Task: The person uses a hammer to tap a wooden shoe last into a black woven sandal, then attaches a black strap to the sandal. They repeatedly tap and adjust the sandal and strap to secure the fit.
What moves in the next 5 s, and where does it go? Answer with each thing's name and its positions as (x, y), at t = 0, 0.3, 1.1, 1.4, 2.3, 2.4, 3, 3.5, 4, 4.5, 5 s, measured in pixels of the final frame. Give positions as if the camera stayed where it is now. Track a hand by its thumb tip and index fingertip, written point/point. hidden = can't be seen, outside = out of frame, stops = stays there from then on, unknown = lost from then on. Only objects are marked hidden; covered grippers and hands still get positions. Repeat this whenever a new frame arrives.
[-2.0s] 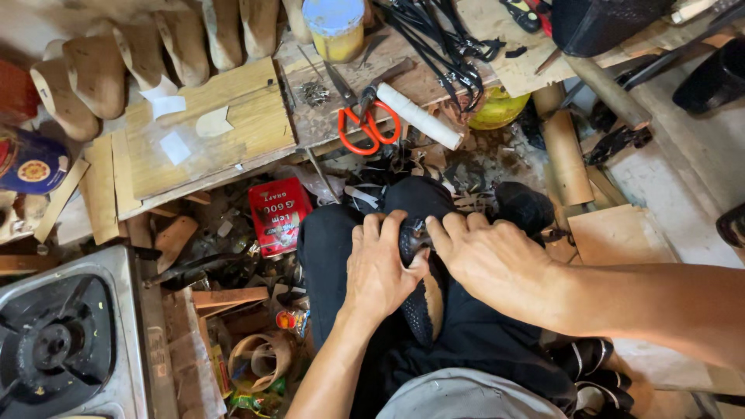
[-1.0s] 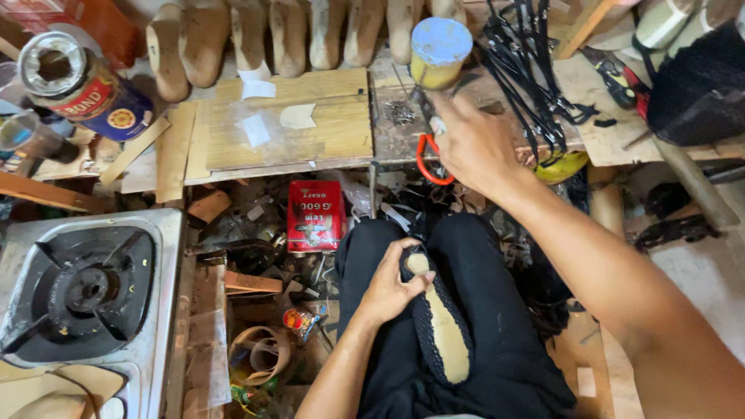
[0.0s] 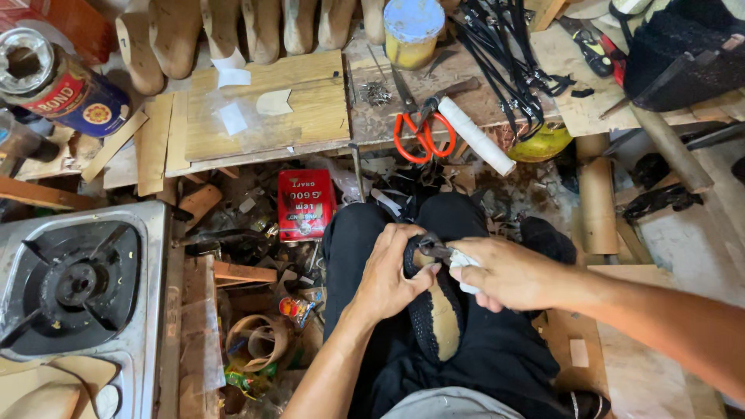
black woven sandal on wooden last: (434, 303) (439, 311) (430, 325) (427, 320) (436, 319) (436, 320) (440, 319) (443, 321) (443, 327) (439, 326) (437, 328)
pincers with white-wrapped handles: (454, 258) (457, 277) (441, 295) (562, 368) (458, 286) (459, 290) (467, 284) (473, 284) (470, 295) (455, 292) (452, 293)
left hand: (431, 273)/(419, 233) (435, 288)/(429, 242) (422, 262)/(429, 261) (409, 258)/(420, 257) (444, 277)/(448, 235) (445, 275)/(446, 237) (445, 277)/(451, 240) (446, 280)/(453, 245) (432, 282)/(444, 256) (442, 302)/(440, 256) (429, 291)/(436, 259)
right hand: (457, 279)/(451, 274) (462, 294)/(462, 287) (441, 304)/(453, 305) (494, 335)/(485, 318) (473, 306)/(462, 264) (468, 311)/(462, 267) (479, 301)/(471, 259) (485, 310)/(478, 267) (471, 312)/(468, 278) (460, 304)/(467, 299) (457, 307)/(465, 298)

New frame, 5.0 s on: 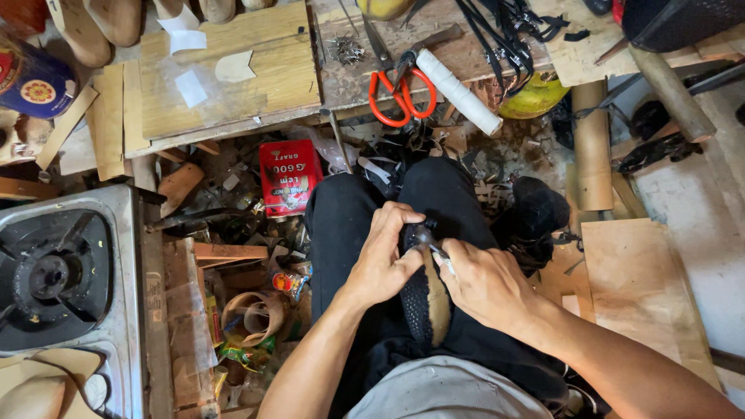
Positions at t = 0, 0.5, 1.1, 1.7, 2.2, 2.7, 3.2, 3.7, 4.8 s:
black woven sandal on wooden last: (424, 289) (415, 278) (416, 277) (368, 232) (363, 241) (370, 230) (379, 236) (377, 241) (409, 218)
pincers with white-wrapped handles: (438, 251) (465, 281) (452, 282) (421, 265) (400, 264) (390, 249) (380, 265) (388, 299) (437, 318)
left hand: (414, 252)/(419, 218) (379, 201)/(402, 208) (381, 199)/(402, 209) (339, 222)/(356, 209) (345, 248)/(350, 229) (351, 244)/(348, 219) (357, 253)/(355, 226) (350, 268)/(351, 237) (338, 240)/(350, 223)
right hand: (444, 266)/(451, 256) (448, 281)/(448, 260) (439, 274)/(448, 263) (424, 277)/(426, 283) (423, 275)/(396, 276) (411, 271)/(391, 230) (398, 288)/(385, 244) (386, 305)/(371, 297) (356, 251)/(349, 239)

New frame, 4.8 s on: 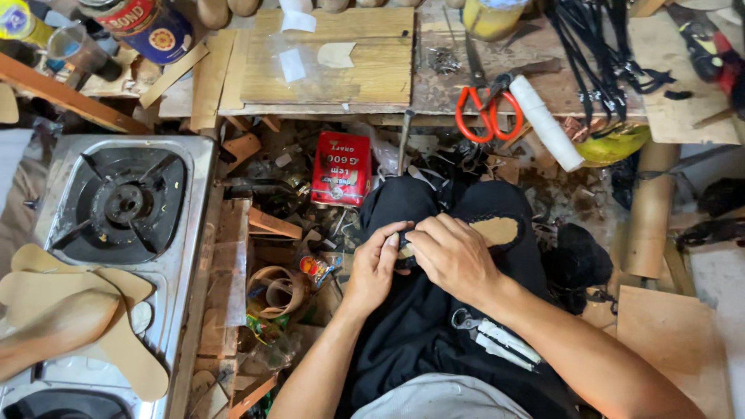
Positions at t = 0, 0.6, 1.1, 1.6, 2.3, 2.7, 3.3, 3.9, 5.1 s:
black woven sandal on wooden last: (471, 233) (471, 230) (455, 229) (452, 229) (452, 233) (456, 229) (458, 232) stops
hammer with white-wrapped handle: (538, 115) (538, 115) (529, 101) (598, 242) (469, 266) (467, 270) (465, 267) (449, 283) (501, 292)
left hand: (394, 237)/(408, 225) (401, 236)/(405, 221) (417, 261)/(404, 228) (416, 258)/(393, 216) (415, 263)/(399, 219) (415, 259)/(406, 223) (415, 262)/(404, 224) (415, 265)/(401, 219) (420, 264)/(399, 221)
right hand: (416, 252)/(413, 239) (426, 257)/(414, 241) (489, 141)/(488, 118) (544, 235)/(556, 220) (448, 277)/(454, 256) (446, 280)/(447, 259) (453, 291)/(454, 266) (444, 297)/(448, 264) (459, 305)/(460, 299)

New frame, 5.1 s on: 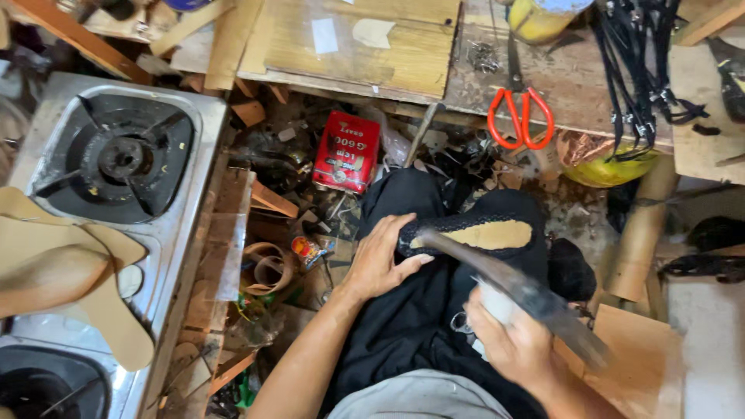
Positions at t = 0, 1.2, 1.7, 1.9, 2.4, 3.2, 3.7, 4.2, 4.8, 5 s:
black woven sandal on wooden last: (469, 236) (472, 227) (474, 225) (473, 224) (470, 231) (474, 235) (469, 237) (469, 237) (485, 241) (486, 236)
hammer with white-wrapped handle: (503, 299) (460, 266) (484, 271) (463, 267) (507, 302) (521, 267) (516, 273) (516, 279) (678, 368) (549, 268)
left hand: (427, 261)/(412, 215) (435, 249)/(419, 202) (436, 242)/(421, 205) (433, 243)/(419, 204) (433, 257)/(416, 211) (433, 258)/(417, 208) outside unknown
right hand: (470, 309)/(471, 303) (447, 283)/(446, 268) (457, 277)/(458, 273) (450, 281)/(452, 269) (478, 297)/(481, 280) (504, 284)/(515, 263) (497, 283)/(509, 261) (496, 288)/(508, 265) (618, 337)/(625, 313) (538, 289)/(551, 277)

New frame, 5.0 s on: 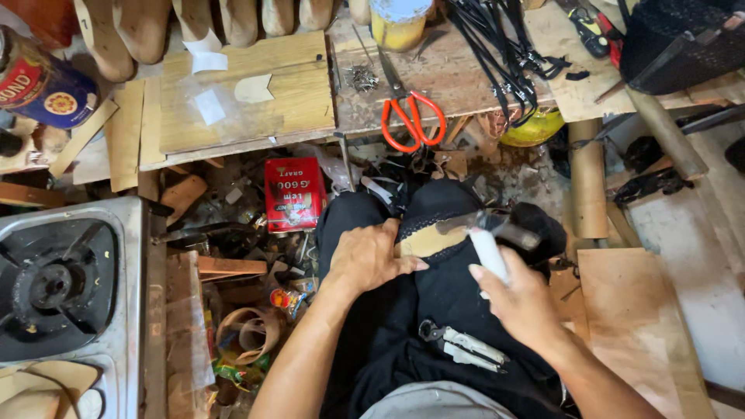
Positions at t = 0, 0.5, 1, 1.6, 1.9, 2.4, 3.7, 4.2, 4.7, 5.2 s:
black woven sandal on wooden last: (421, 241) (424, 260) (439, 290) (433, 283) (437, 285) (467, 286) (475, 272) (485, 269) stops
pincers with white-wrapped handles: (462, 345) (462, 345) (462, 345) (450, 331) (482, 352) (341, 107) stops
hammer with white-wrapped handle: (489, 249) (524, 243) (464, 103) (471, 105) stops
black strap with buckle: hidden hidden hidden hidden hidden hidden hidden (559, 22) (455, 116) (436, 229)
left hand: (426, 265)/(394, 226) (427, 285)/(408, 235) (417, 325)/(408, 277) (416, 317)/(405, 271) (420, 319)/(410, 272) (470, 333)/(443, 278) (457, 309)/(452, 276) (444, 278)/(429, 236) (467, 140)/(479, 107) (447, 228)/(465, 197)
right hand: (482, 274)/(493, 258) (508, 262)/(511, 252) (472, 130)/(469, 91) (461, 333)/(466, 319) (501, 332)/(483, 319) (358, 98)/(351, 87) outside (575, 55)/(576, 42) (491, 139)/(482, 126) (470, 34)/(455, 15)

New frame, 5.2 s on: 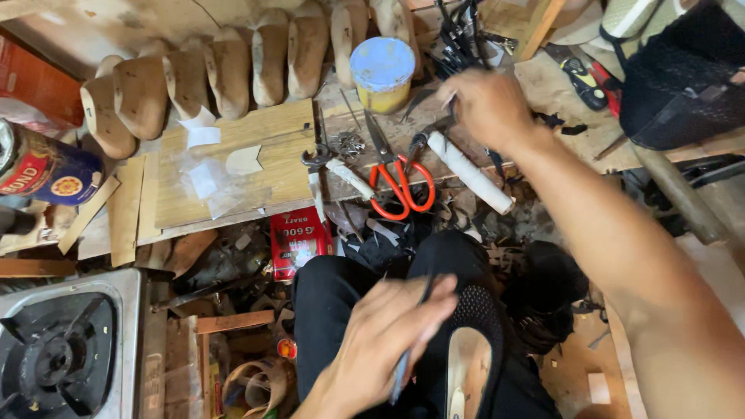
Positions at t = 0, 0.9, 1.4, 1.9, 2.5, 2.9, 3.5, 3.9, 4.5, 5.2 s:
black woven sandal on wooden last: (471, 355) (471, 355) (471, 355) (471, 355) (434, 403) outside outside outside outside (435, 392)
black strap with buckle: (413, 332) (446, 356) (460, 375) (460, 378) (415, 402) outside outside outside outside (416, 393)
left hand: (428, 327)/(443, 298) (408, 345)/(424, 352) (429, 362)/(436, 374) (434, 370)/(441, 382) (413, 401)/(427, 390) outside outside outside outside (424, 392)/(416, 394)
right hand: (455, 101)/(439, 85) (505, 374)/(492, 363) (515, 418)/(503, 416) (504, 416)/outside outside outside outside outside outside (466, 405)/(471, 338)

